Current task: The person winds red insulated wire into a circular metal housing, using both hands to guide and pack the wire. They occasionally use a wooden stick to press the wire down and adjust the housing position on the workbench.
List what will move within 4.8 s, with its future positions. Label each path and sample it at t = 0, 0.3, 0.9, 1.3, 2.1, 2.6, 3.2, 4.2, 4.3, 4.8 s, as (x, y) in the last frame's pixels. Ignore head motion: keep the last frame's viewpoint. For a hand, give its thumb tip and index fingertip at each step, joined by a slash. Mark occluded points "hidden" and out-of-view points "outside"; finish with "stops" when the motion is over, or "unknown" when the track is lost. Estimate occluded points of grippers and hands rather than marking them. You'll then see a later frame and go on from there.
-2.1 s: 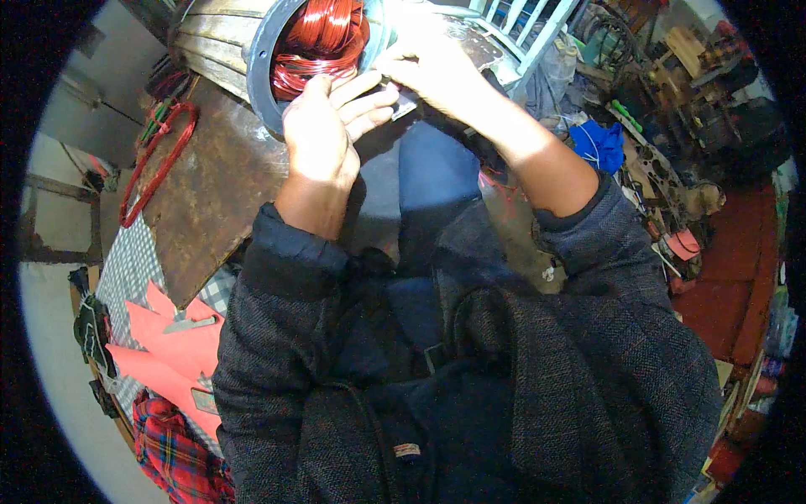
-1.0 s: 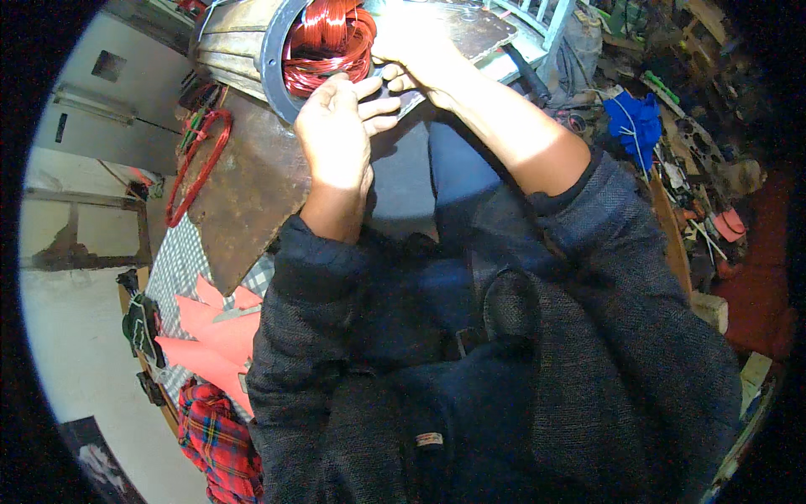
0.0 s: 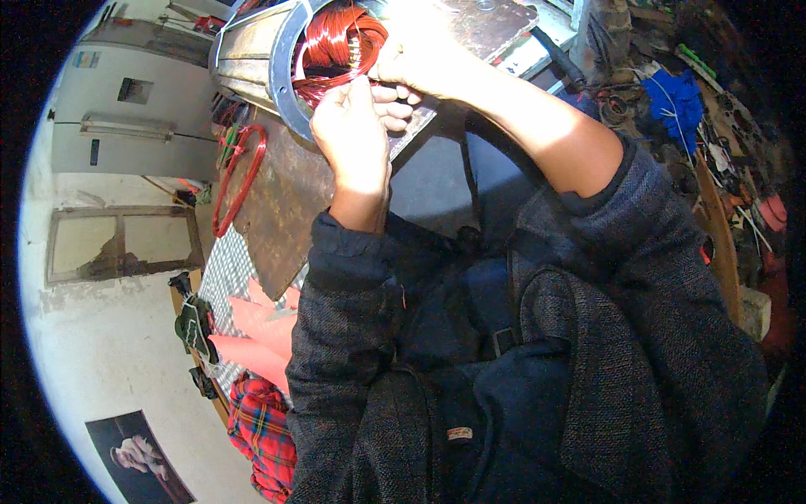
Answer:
left hand: (357, 77)/(381, 86) (363, 76)/(378, 84) (365, 72)/(391, 86) (367, 77)/(381, 88) (350, 87)/(364, 89) (357, 88)/(372, 84) stops
right hand: (375, 70)/(382, 81) (390, 63)/(395, 74) (375, 71)/(387, 82) (380, 82)/(388, 99) (396, 69)/(389, 68) (382, 85)/(378, 68) (382, 73)/(388, 83) (377, 62)/(387, 72) (376, 61)/(387, 72) (383, 52)/(391, 70)

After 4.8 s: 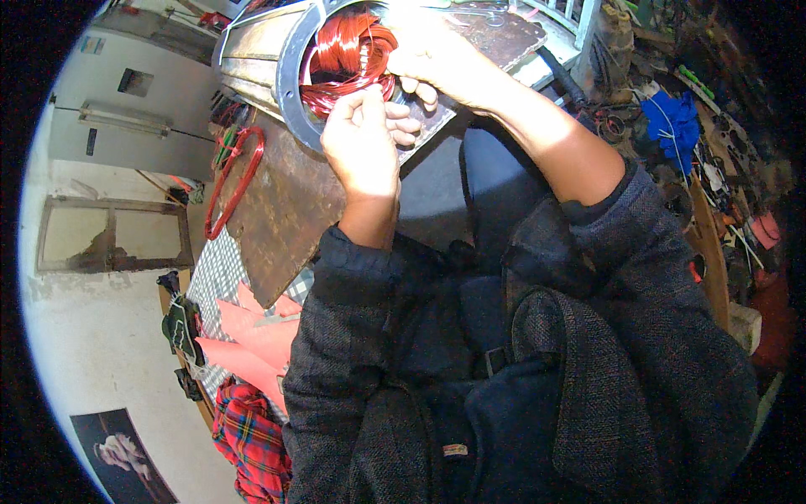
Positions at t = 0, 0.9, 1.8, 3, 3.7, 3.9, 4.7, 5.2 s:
left hand: (373, 87)/(381, 92) (370, 90)/(386, 90) (371, 90)/(393, 101) (369, 102)/(374, 97) (369, 139)/(368, 93) (354, 139)/(353, 91) (354, 199)/(359, 167) (334, 132)/(341, 90)
right hand: (392, 62)/(398, 81) (397, 79)/(385, 78) (394, 97)/(387, 82) (401, 95)/(390, 82) (387, 95)/(377, 72) (396, 104)/(377, 88) (366, 97)/(367, 86) (369, 99)/(373, 89)

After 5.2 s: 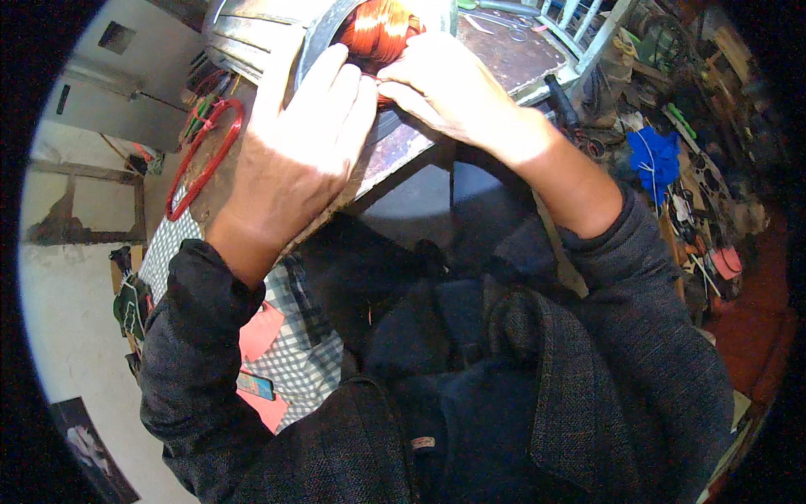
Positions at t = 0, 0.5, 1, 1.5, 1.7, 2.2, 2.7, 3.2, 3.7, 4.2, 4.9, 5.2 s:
ribbed cylindrical metal motor housing: (302, 48) (310, 36) (307, 38) (312, 34) (315, 31) (312, 39) stops
red copper wire winding bundle: (375, 55) (382, 47) (384, 53) (385, 49) (380, 46) (361, 67) (357, 67) (378, 56) (372, 57) (381, 53) (381, 49) (380, 46)
left hand: (345, 123)/(364, 78) (362, 92)/(376, 58) (353, 105)/(367, 69) (355, 103)/(380, 70) (358, 100)/(380, 70) (373, 220)/(388, 195) (375, 218)/(388, 175) (353, 132)/(366, 78) (369, 118)/(374, 86) (377, 119)/(377, 83) (379, 110)/(371, 94) (387, 97)/(384, 92)
right hand: (385, 92)/(390, 81) (392, 89)/(393, 75) (420, 85)/(407, 67) (438, 79)/(428, 62) (400, 90)/(393, 73) (388, 89)/(385, 76) (383, 113)/(387, 98) (417, 83)/(413, 65) (412, 96)/(402, 80) (424, 94)/(398, 77) (437, 79)/(425, 60) (481, 55)/(474, 35)

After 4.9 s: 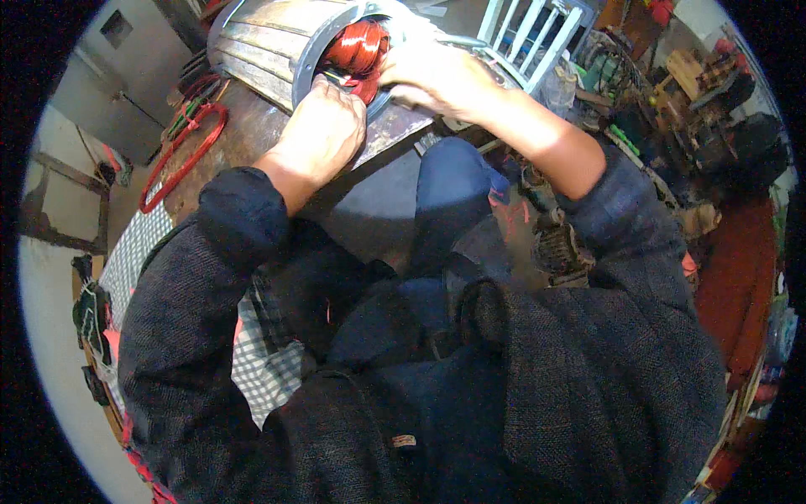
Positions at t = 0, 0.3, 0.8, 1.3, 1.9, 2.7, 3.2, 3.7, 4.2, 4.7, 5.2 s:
red copper wire winding bundle: (355, 66) (353, 64) (344, 61) (340, 66) (331, 62) (334, 68) stops
thin wooden stick: hidden hidden (373, 86) (365, 92) (367, 85) (372, 79) (377, 78) (366, 102) (373, 96) stops
left hand: (348, 115)/(342, 102) (355, 105)/(353, 102) (355, 96)/(350, 96) (341, 103)/(360, 83) (351, 91)/(340, 96) (333, 102)/(335, 90) (331, 110)/(344, 82) (342, 108)/(342, 94) (341, 109)/(338, 99) (344, 106)/(340, 101) (352, 105)/(345, 104)
right hand: (396, 91)/(389, 75) (433, 73)/(429, 58) (374, 78)/(370, 93) (374, 87)/(363, 95) (371, 82)/(361, 89) (374, 79)/(369, 92) (382, 59)/(385, 53) (369, 102)/(367, 115) (379, 92)/(373, 104) (375, 90)/(368, 101) (373, 87)/(368, 97)

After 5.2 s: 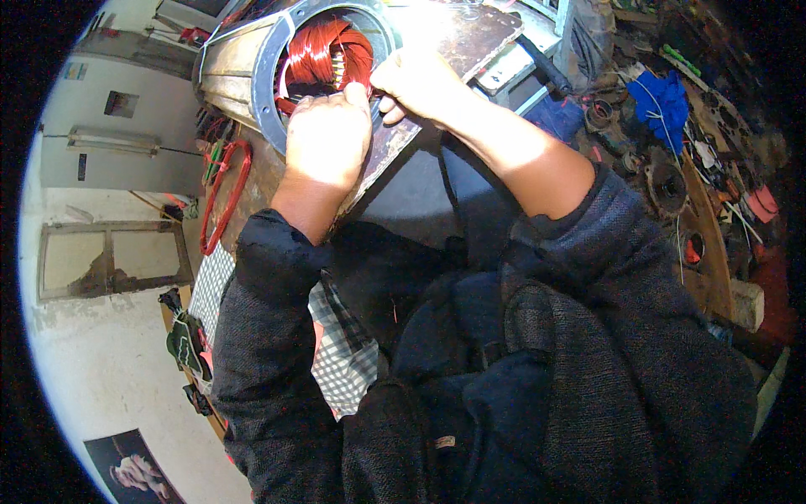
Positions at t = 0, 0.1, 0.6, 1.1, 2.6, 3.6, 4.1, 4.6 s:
red copper wire winding bundle: (327, 71) (328, 69) (328, 69) (328, 70) (323, 68) (326, 87) (326, 87) (330, 77)
thin wooden stick: (373, 88) (374, 91) (371, 105) (371, 103) (345, 56) (359, 68) (341, 62) (355, 59)
left hand: (354, 109)/(347, 110) (353, 110)/(347, 110) (356, 111)/(349, 110) (355, 120)/(349, 111) (341, 125)/(341, 93) (400, 253)/(391, 226) (401, 258)/(392, 231) (389, 139)/(370, 104)
right hand: (371, 81)/(371, 92) (371, 79)/(372, 89) (368, 97)/(370, 106) (376, 93)/(374, 103) (351, 50)/(355, 67) (363, 90)/(351, 81) (344, 69)/(361, 79) (400, 48)/(409, 64)

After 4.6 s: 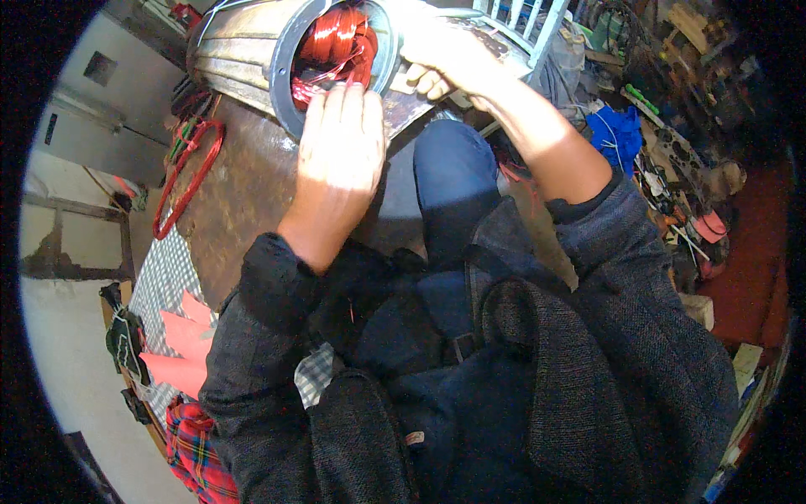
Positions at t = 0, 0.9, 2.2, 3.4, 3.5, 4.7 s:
red copper wire winding bundle: (335, 63) (328, 59) (327, 65) (334, 60) (333, 58) (319, 57)
thin wooden stick: (360, 53) (378, 55) (321, 77) hidden hidden hidden
left hand: (380, 130)/(371, 93) (348, 113)/(344, 82) (318, 139)/(321, 102) (365, 112)/(349, 78) (377, 114)/(352, 76) (312, 75)/(339, 71)
right hand: (403, 51)/(405, 67) (376, 66)/(384, 74) (340, 103)/(347, 81) (372, 54)/(391, 18) (370, 50)/(392, 13) (361, 40)/(349, 47)

